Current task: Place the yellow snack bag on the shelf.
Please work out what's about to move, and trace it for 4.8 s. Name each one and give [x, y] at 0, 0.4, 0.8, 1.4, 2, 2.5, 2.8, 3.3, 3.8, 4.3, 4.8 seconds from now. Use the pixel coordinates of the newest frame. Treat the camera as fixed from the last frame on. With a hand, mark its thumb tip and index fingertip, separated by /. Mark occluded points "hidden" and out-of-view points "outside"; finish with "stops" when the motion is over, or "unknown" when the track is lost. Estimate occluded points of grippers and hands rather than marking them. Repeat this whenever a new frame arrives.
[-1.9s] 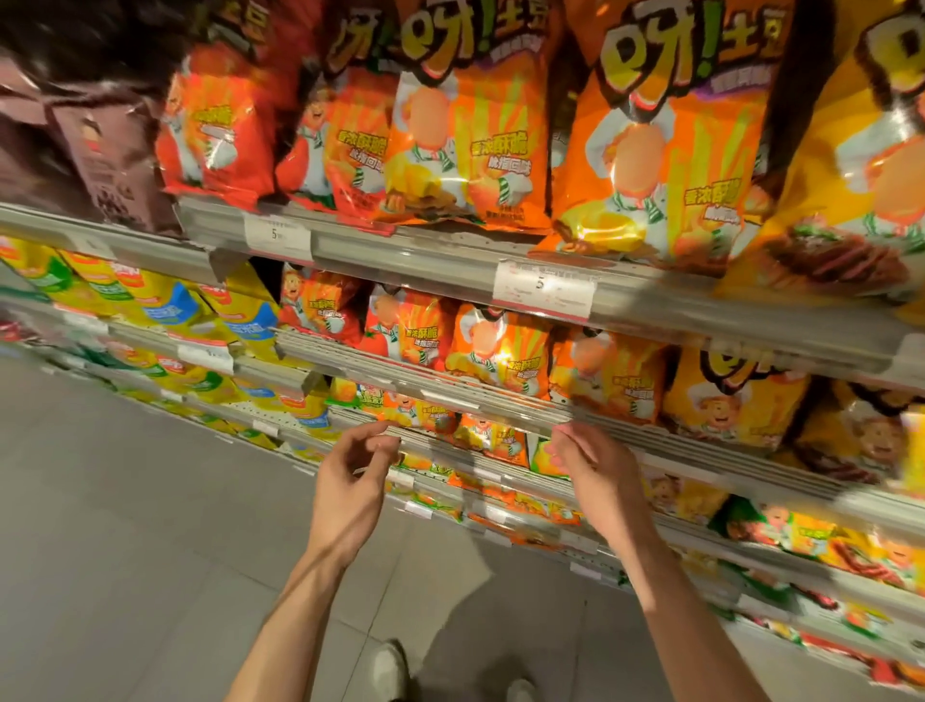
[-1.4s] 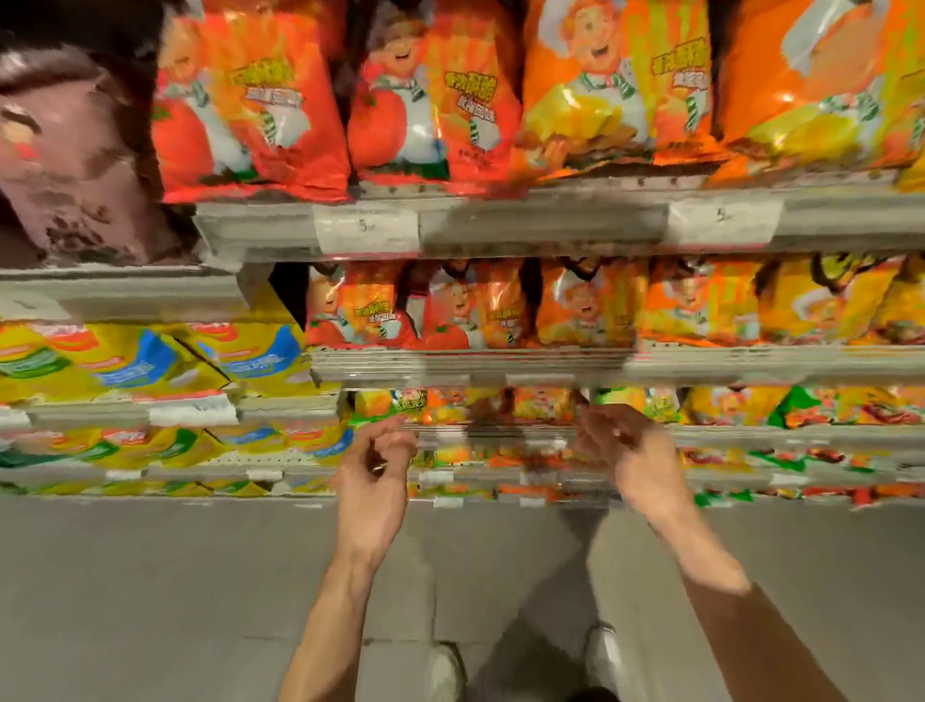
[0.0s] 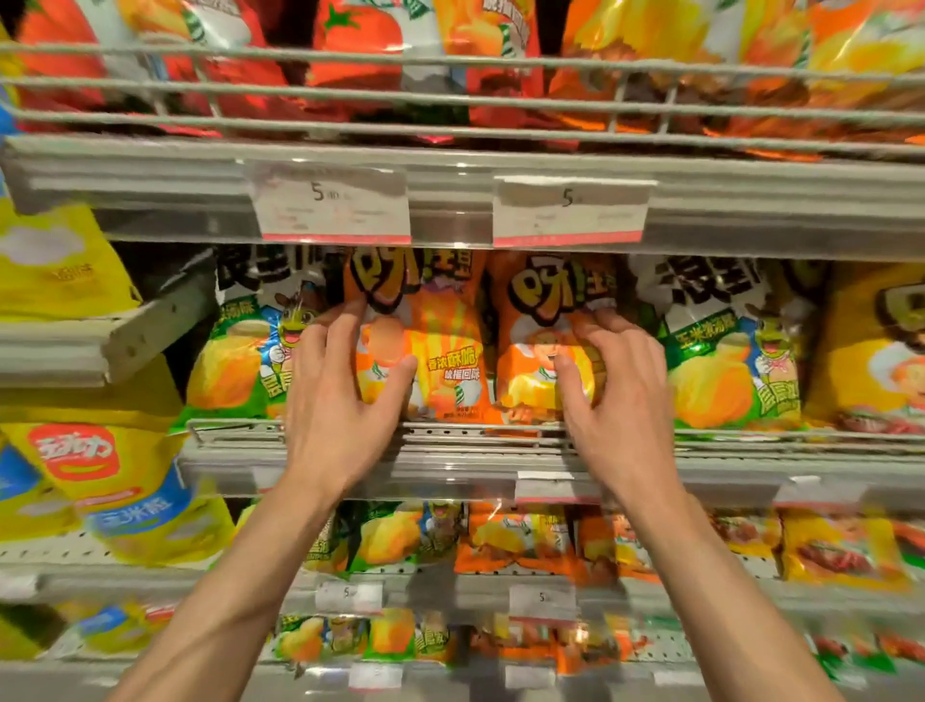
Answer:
green and white frog snack bag: [718, 347] [718, 347] [718, 347] [731, 338] [667, 366] [599, 387] [476, 397] [342, 396] [267, 392] [262, 391] [402, 355]
orange chef snack bag: [419, 336] [419, 336] [419, 336] [419, 336] [419, 336] [419, 336] [419, 336] [419, 336] [413, 333] [450, 338] [649, 360]
left hand: [408, 358]/[364, 324] [408, 362]/[358, 307] [420, 362]/[359, 311] [423, 374]/[386, 340] [529, 389]/[543, 373] [580, 373]/[549, 343] [443, 391]/[414, 356] [317, 392]/[275, 338] [230, 378]/[205, 344] [213, 368]/[206, 343] [378, 323]/[313, 280]
right hand: [567, 360]/[585, 337] [563, 364]/[577, 340] [601, 358]/[619, 324] [678, 361]/[764, 316] [626, 377]/[703, 286] [668, 365]/[670, 332] [597, 358]/[588, 334] [548, 366]/[576, 332] [418, 346]/[482, 323] [499, 292]/[542, 272] [728, 331]/[729, 313]

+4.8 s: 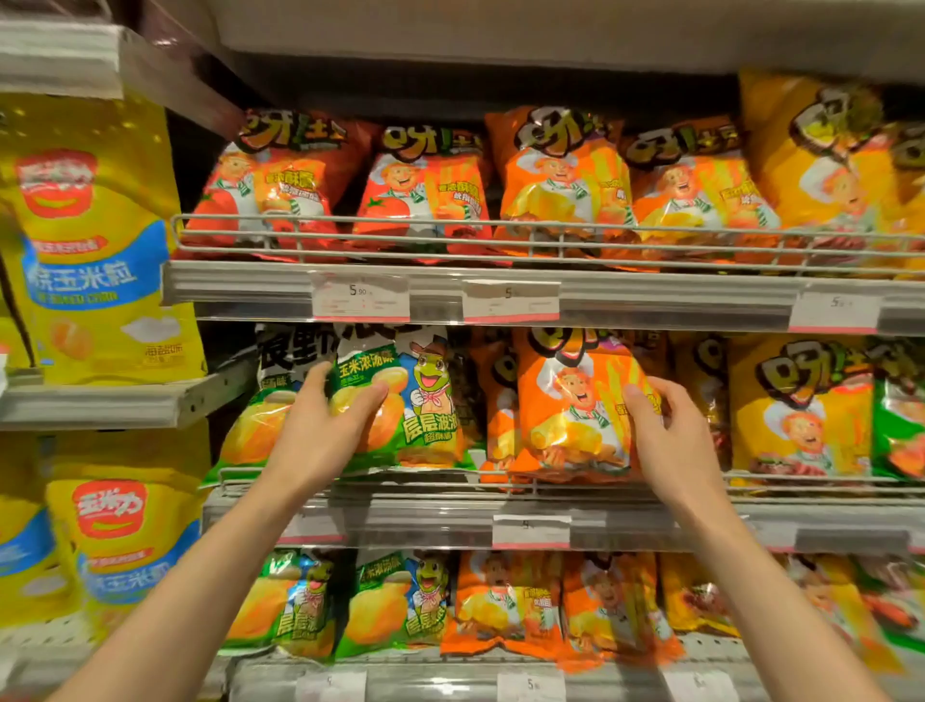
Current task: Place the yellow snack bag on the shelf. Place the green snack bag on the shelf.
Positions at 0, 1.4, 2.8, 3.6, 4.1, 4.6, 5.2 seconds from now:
green and white frog snack bag: [399, 402] [426, 395] [417, 438] stops
orange chef snack bag: [581, 405] [638, 399] [679, 419] stops
left hand: [383, 379]/[336, 355] [467, 436]/[440, 391] [512, 429]/[510, 412] [664, 204]/[671, 212] [854, 223]/[875, 214] outside outside
right hand: [631, 380]/[638, 375] [631, 423]/[664, 399] [674, 450]/[675, 437] outside outside outside outside

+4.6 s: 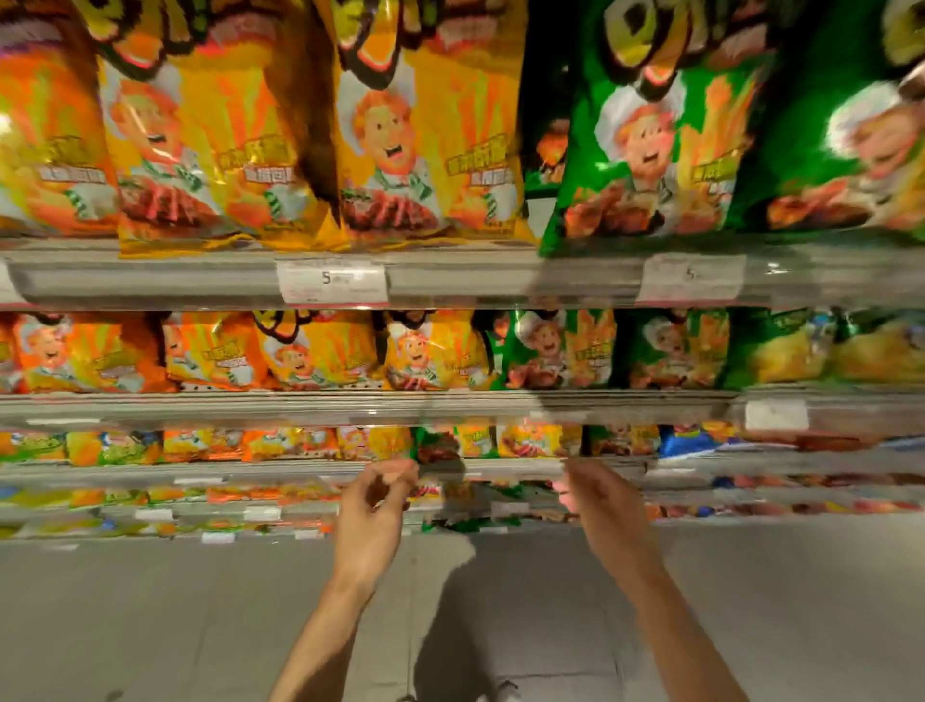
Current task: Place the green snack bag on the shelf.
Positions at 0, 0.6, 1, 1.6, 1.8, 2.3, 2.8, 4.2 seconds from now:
yellow chef snack bag: [538, 437] [538, 437] [538, 437] [538, 437] [538, 437] [538, 437] [538, 431] [518, 470]
left hand: [406, 479]/[415, 471] [432, 471]/[437, 463] [461, 437]/[445, 419] [463, 434]/[445, 411] [464, 434]/[447, 409] [464, 437]/[451, 409] [465, 440]/[452, 410] [494, 455]/[482, 422]
right hand: [565, 472]/[557, 475] [549, 472]/[544, 476] [526, 430]/[534, 411] [524, 422]/[533, 408] [526, 422]/[534, 409] [527, 424]/[533, 409] [546, 420]/[577, 403] [538, 435]/[553, 414]

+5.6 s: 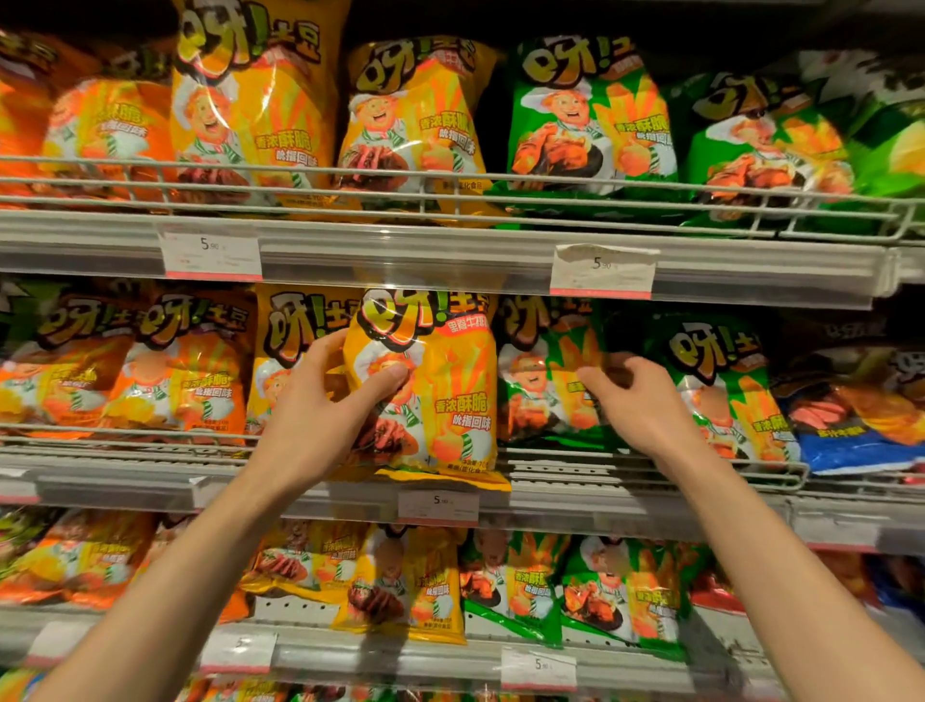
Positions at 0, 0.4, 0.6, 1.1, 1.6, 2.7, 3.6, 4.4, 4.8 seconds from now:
yellow chef snack bag: [429, 386] [453, 386] [456, 385] [457, 384] [464, 384] [426, 373] [452, 389] stops
green chef snack bag: [552, 376] [580, 390] [579, 388] [565, 385] [585, 392] stops
left hand: [400, 369]/[371, 336] [429, 365]/[382, 321] [432, 365]/[391, 324] [432, 364]/[396, 324] [440, 361]/[405, 323] [344, 374]/[331, 334] [458, 388]/[449, 346] [460, 391]/[445, 358] [471, 383]/[478, 358]
right hand: [583, 363]/[594, 363] [617, 396]/[645, 369] [608, 374]/[621, 356] [574, 387]/[620, 370] [512, 371]/[539, 344] [428, 389]/[462, 345] [531, 397]/[565, 376] [631, 388]/[650, 369] [652, 417]/[642, 423]

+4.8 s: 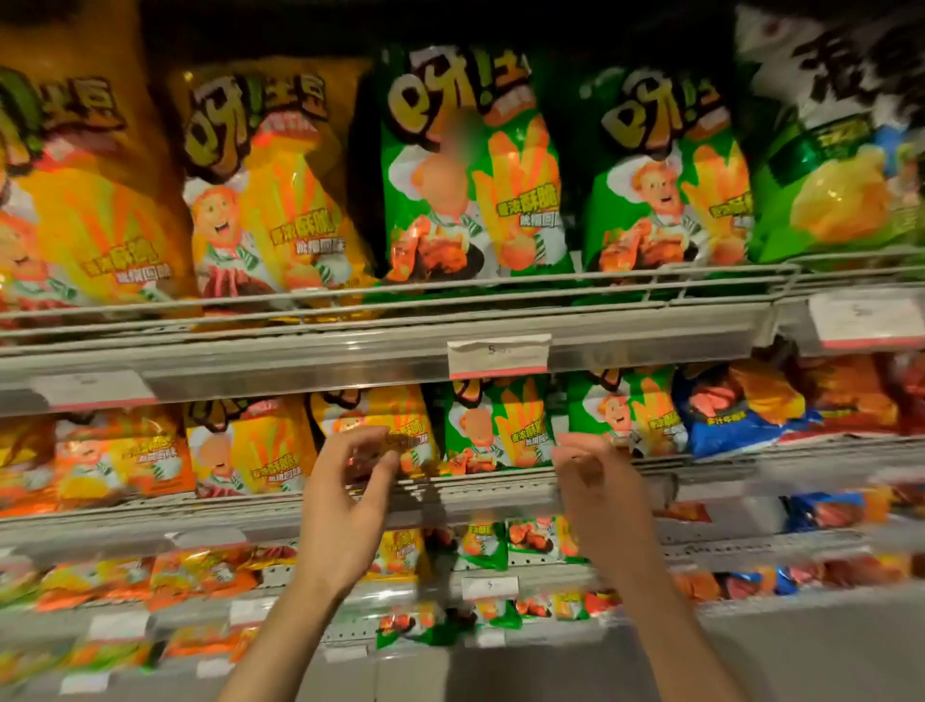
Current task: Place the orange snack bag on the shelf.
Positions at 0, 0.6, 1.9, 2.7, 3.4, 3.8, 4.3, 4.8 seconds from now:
orange-red ridged chip bag: [911, 391] [911, 391] [911, 391] [911, 391] [911, 391] [901, 355] [911, 346] [909, 336]
left hand: [390, 456]/[392, 435] [599, 429]/[618, 422] outside [802, 393]/[779, 377] [856, 389]/[813, 363] [858, 387]/[805, 359] [854, 385]/[806, 360] [839, 385]/[799, 363]
right hand: [554, 454]/[548, 456] outside outside [920, 387]/[896, 381] [923, 386]/[902, 375] outside outside outside

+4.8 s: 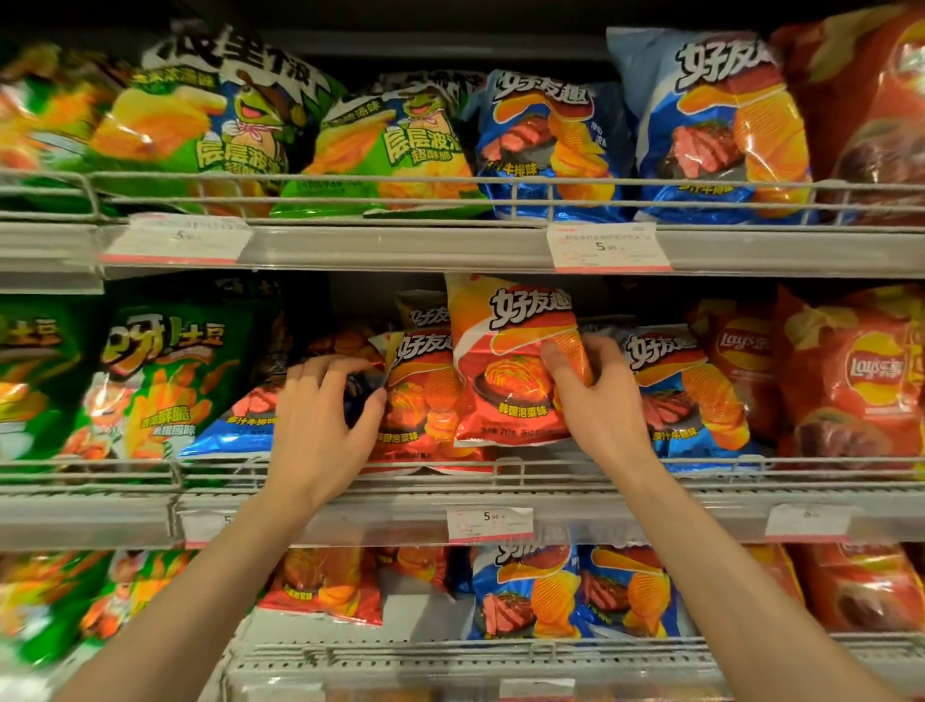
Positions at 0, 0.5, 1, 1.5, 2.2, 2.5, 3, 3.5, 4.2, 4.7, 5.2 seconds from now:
blue ridged chip bag: [267, 412] [320, 411] [311, 391] [326, 391] [314, 376] [292, 374] [351, 377] [542, 363] [550, 384] [532, 391] [532, 391]
orange-red ridged chip bag: [516, 362] [511, 377] [511, 378] [519, 378] [517, 377] [513, 377] [537, 362] [678, 373] [670, 378] [640, 374] [492, 365]
left hand: [376, 392]/[361, 373] [299, 385]/[272, 403] [295, 368]/[262, 352] [314, 365]/[268, 343] [315, 364]/[277, 319] [295, 372]/[255, 321] [341, 372]/[299, 319] [534, 357]/[490, 308] [516, 386]/[508, 357] [442, 371]/[451, 367] [465, 367]/[443, 350]
right hand: [549, 343]/[568, 337] [541, 360]/[563, 351] [543, 360]/[555, 360] [550, 360]/[559, 370] [542, 364]/[554, 377] [540, 364]/[553, 379] [573, 346]/[575, 353] [718, 364]/[713, 364] [707, 365]/[703, 366] [675, 355]/[685, 346] [519, 337]/[537, 320]

